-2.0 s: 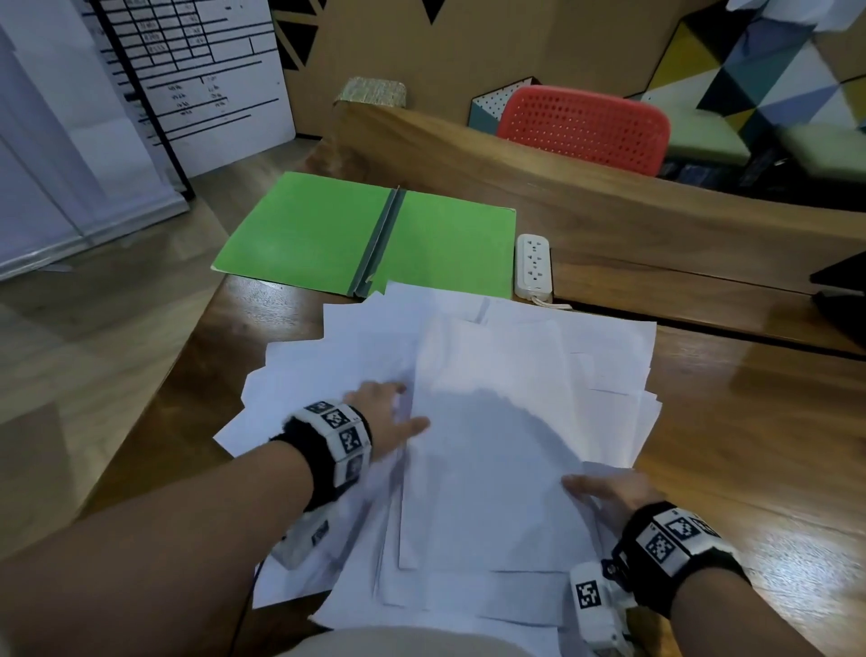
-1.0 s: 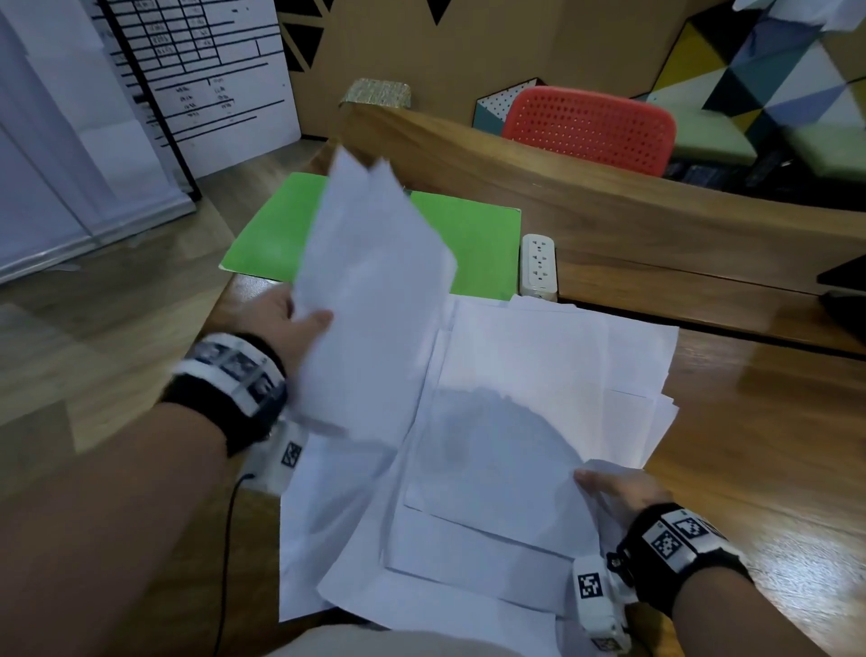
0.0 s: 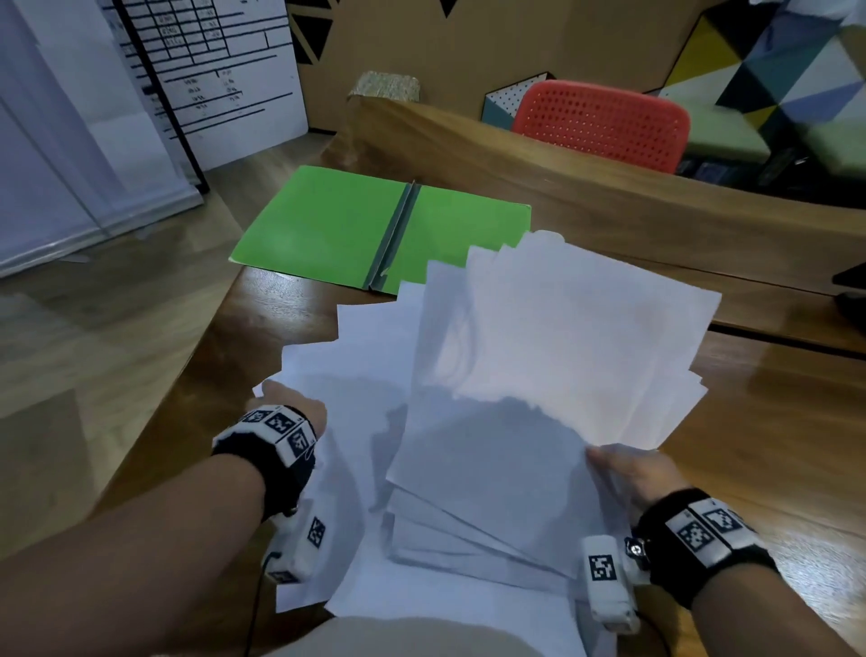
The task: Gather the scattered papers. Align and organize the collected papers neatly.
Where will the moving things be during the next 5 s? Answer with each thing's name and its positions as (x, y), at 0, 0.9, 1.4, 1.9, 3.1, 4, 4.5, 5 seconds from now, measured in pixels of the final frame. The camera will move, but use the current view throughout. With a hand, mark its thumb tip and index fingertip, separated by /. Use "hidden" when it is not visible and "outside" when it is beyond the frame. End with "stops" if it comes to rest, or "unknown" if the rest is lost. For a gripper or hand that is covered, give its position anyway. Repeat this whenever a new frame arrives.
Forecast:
stack of white papers: (514, 427) (463, 438) (472, 403) (507, 297) (536, 229) (512, 304) (476, 298) (445, 290)
left hand: (309, 413)/(272, 394) (377, 423)/(356, 408) (394, 432)/(398, 372) (389, 290)/(366, 247) (401, 291)/(385, 215) (425, 345)/(411, 286) (412, 302)/(382, 293) (360, 283)/(347, 250)
right hand: (584, 461)/(585, 475) (521, 434)/(538, 437) (536, 442)/(544, 449) (571, 324)/(593, 354) (629, 317)/(647, 310) (596, 332)/(597, 263) (520, 327)/(534, 296) (521, 327)/(535, 286)

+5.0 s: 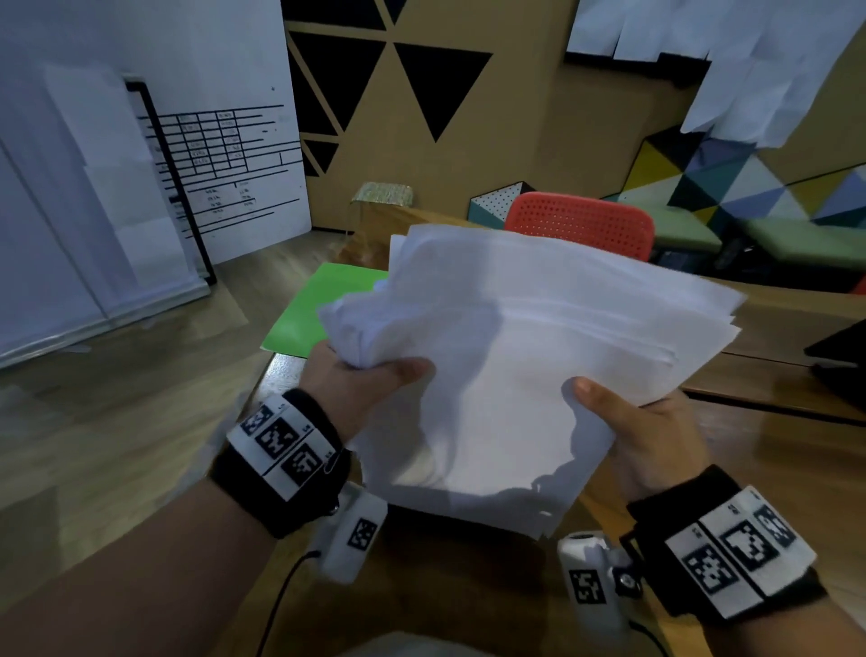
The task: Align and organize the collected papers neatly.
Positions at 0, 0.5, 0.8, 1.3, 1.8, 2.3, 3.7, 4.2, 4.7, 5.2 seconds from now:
stack of white papers: (503, 373) (504, 367) (491, 398) (484, 403) (484, 410) (482, 408) (478, 411) (483, 415) (480, 409) (479, 408)
left hand: (434, 368)/(413, 341) (434, 335)/(410, 293) (436, 321)/(408, 268) (395, 308)/(388, 309) (417, 280)/(432, 280) (443, 351)/(407, 326) (406, 345)/(402, 300) (416, 357)/(387, 307) (403, 311)/(411, 315) (390, 281)/(402, 287)
right hand: (576, 402)/(575, 367) (600, 353)/(638, 293) (605, 337)/(618, 311) (598, 316)/(598, 327) (605, 323)/(599, 329) (559, 389)/(559, 352) (583, 363)/(606, 328) (571, 375)/(611, 320) (581, 341)/(558, 350) (590, 334)/(587, 341)

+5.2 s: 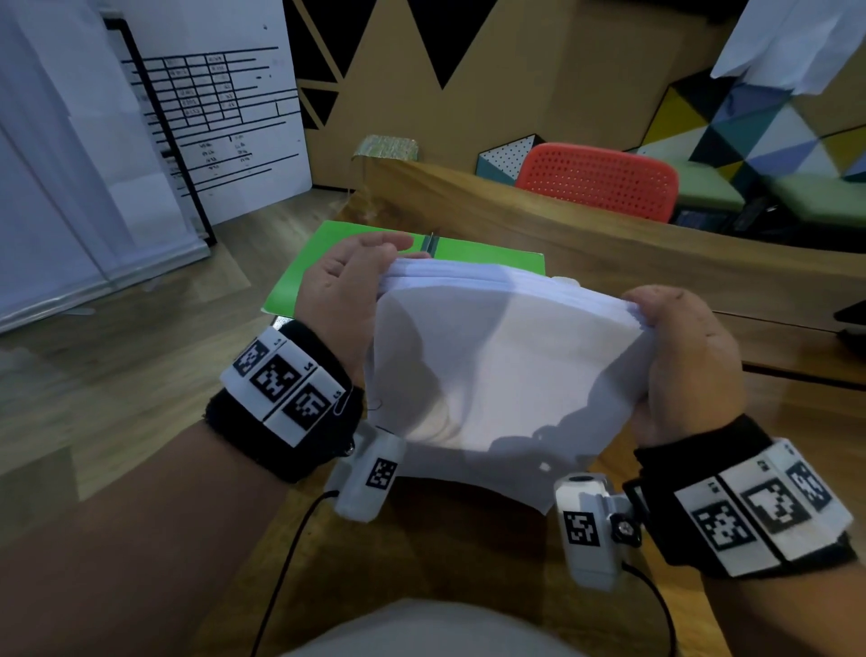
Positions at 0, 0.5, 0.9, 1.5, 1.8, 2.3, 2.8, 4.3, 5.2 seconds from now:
stack of white papers: (498, 377) (501, 376) (497, 387) (508, 381) (510, 361) (565, 368) (485, 385) (488, 384) (482, 389)
left hand: (398, 233)/(412, 240) (430, 313)/(433, 287) (417, 275)/(402, 265) (461, 335)/(437, 323) (466, 327)/(447, 332) (406, 380)/(396, 358) (398, 363)/(394, 358) (412, 357)/(392, 341) (367, 304)/(379, 316)
right hand: (628, 295)/(622, 302) (585, 347)/(582, 314) (638, 323)/(620, 328) (589, 339)/(604, 308) (596, 288)/(700, 208) (691, 279)/(680, 255) (572, 375)/(596, 371) (583, 368)/(598, 351) (632, 327)/(627, 347)

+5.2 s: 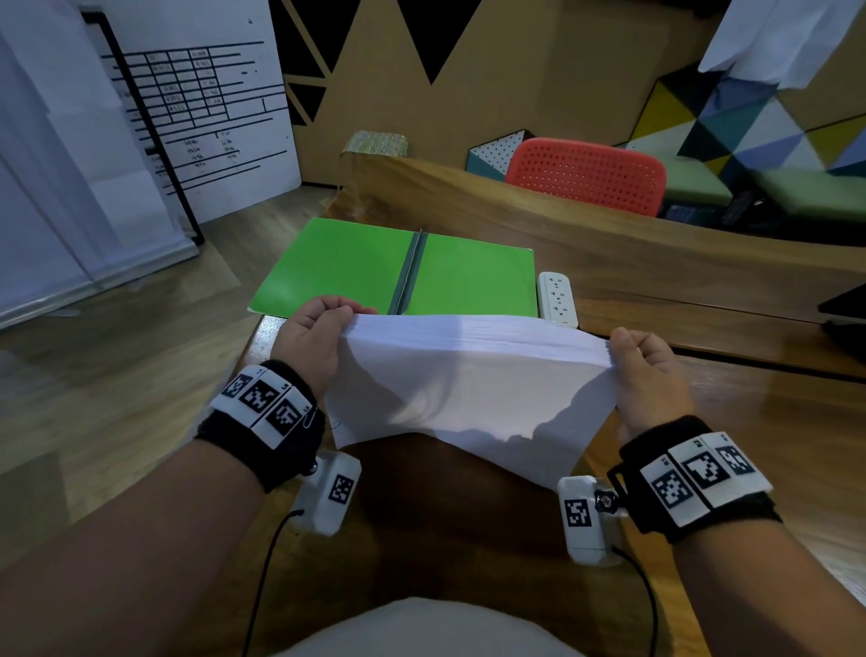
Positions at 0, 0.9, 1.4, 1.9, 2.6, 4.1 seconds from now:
stack of white papers: (468, 386) (469, 380) (462, 384) (466, 383) (467, 390) (472, 365)
left hand: (351, 302)/(363, 314) (394, 343)/(372, 340) (350, 292)/(346, 312) (385, 350)/(363, 337) (477, 332)/(444, 340) (411, 303)/(406, 302)
right hand: (617, 322)/(613, 342) (542, 381)/(569, 362) (608, 331)/(601, 347) (559, 387)/(578, 363) (484, 340)/(508, 339) (549, 330)/(564, 292)

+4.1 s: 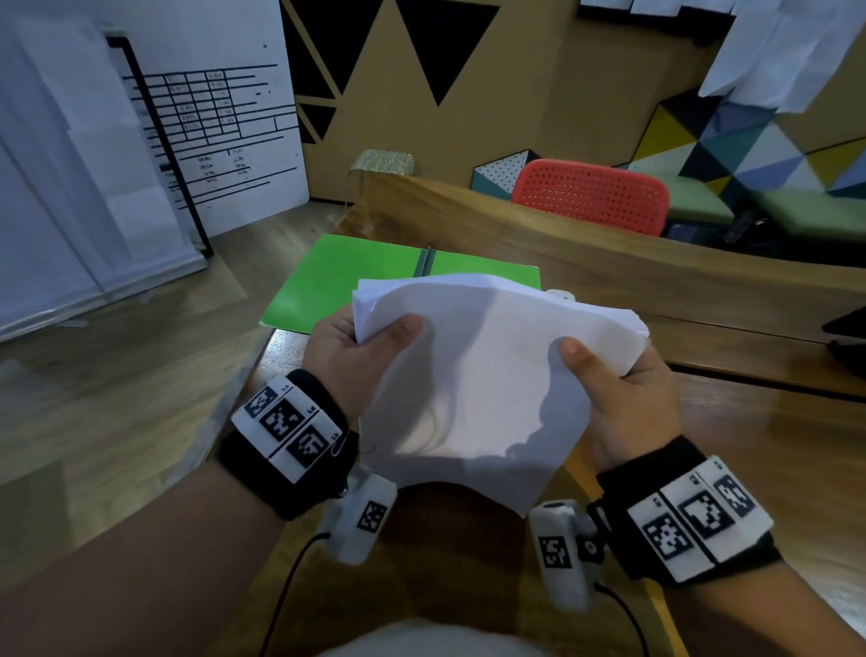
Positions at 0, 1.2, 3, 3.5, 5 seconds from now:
stack of white papers: (487, 382) (492, 375) (479, 395) (473, 395) (492, 352)
left hand: (428, 320)/(423, 320) (446, 312)/(449, 317) (399, 379)/(385, 364) (392, 356)/(375, 338) (435, 308)/(409, 326)
right hand: (564, 349)/(576, 312) (581, 329)/(582, 320) (579, 378)/(597, 385) (590, 351)/(596, 356) (601, 335)/(616, 330)

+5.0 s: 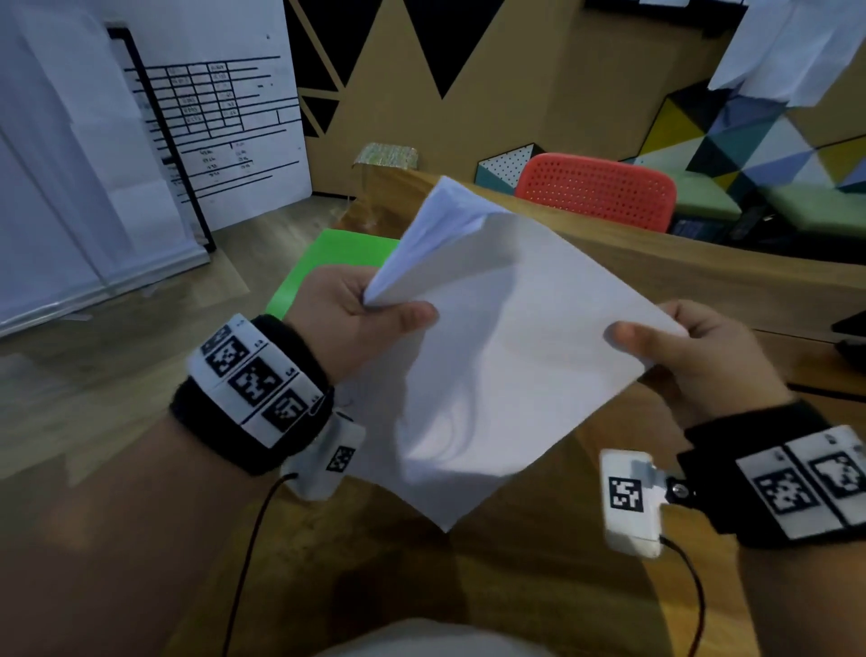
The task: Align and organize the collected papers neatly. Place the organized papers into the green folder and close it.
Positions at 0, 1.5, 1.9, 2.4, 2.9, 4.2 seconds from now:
stack of white papers: (494, 352) (494, 374) (498, 375) (495, 362) (489, 274) (489, 295)
green folder: (332, 255) (332, 255) (332, 255) (332, 255) (332, 255) (381, 255)
left hand: (436, 307)/(408, 325) (436, 333)/(441, 339) (440, 336)/(439, 342) (435, 359)/(423, 368) (433, 260)/(432, 253) (315, 238)/(303, 212)
right hand: (606, 337)/(622, 331) (551, 357)/(564, 337) (552, 355)/(566, 333) (538, 366)/(561, 344) (515, 312)/(526, 287) (518, 302)/(521, 291)

